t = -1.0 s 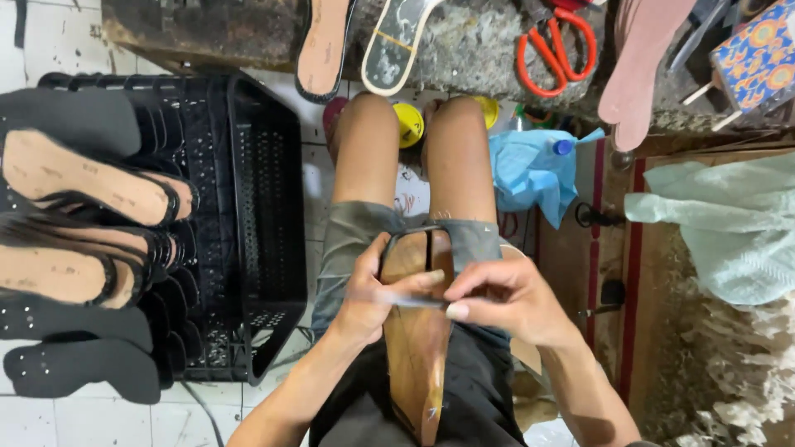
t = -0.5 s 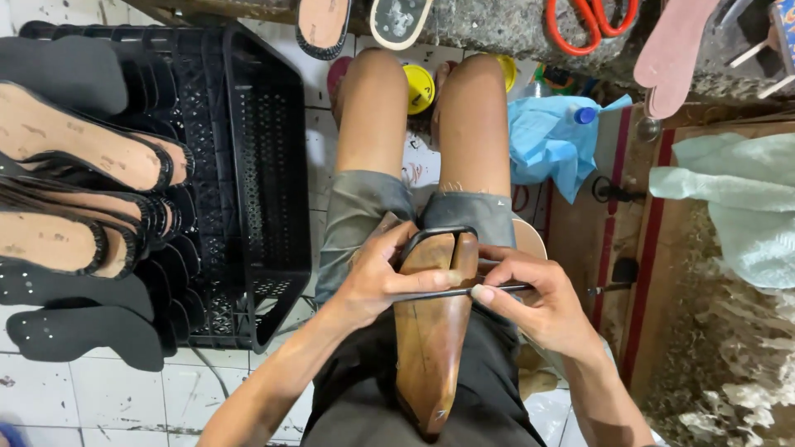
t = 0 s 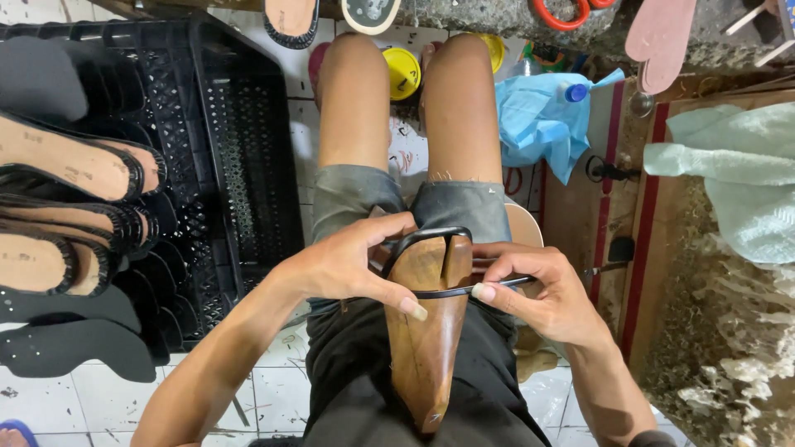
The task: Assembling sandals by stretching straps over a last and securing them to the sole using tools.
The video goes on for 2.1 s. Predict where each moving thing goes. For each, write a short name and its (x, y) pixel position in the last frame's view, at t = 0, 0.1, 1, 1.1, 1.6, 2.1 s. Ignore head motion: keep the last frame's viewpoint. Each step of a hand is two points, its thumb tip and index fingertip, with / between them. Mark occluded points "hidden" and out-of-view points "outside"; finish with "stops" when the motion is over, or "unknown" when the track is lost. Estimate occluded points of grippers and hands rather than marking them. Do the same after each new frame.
wooden shoe last with sandal sole: (426, 323) (426, 322) (423, 336) (424, 335) (427, 337) (441, 354)
thin black sandal strap: (445, 293) (446, 294) (444, 328) (445, 330) (445, 331) (445, 364)
left hand: (417, 306)/(421, 251) (416, 305)/(423, 253) (389, 338)/(405, 283) (391, 339)/(406, 283) (388, 344)/(399, 284) (416, 351)/(437, 294)
right hand: (474, 287)/(484, 296) (474, 287)/(480, 295) (482, 306)/(477, 300) (482, 302)/(477, 297) (477, 291)/(466, 290) (484, 314)/(448, 292)

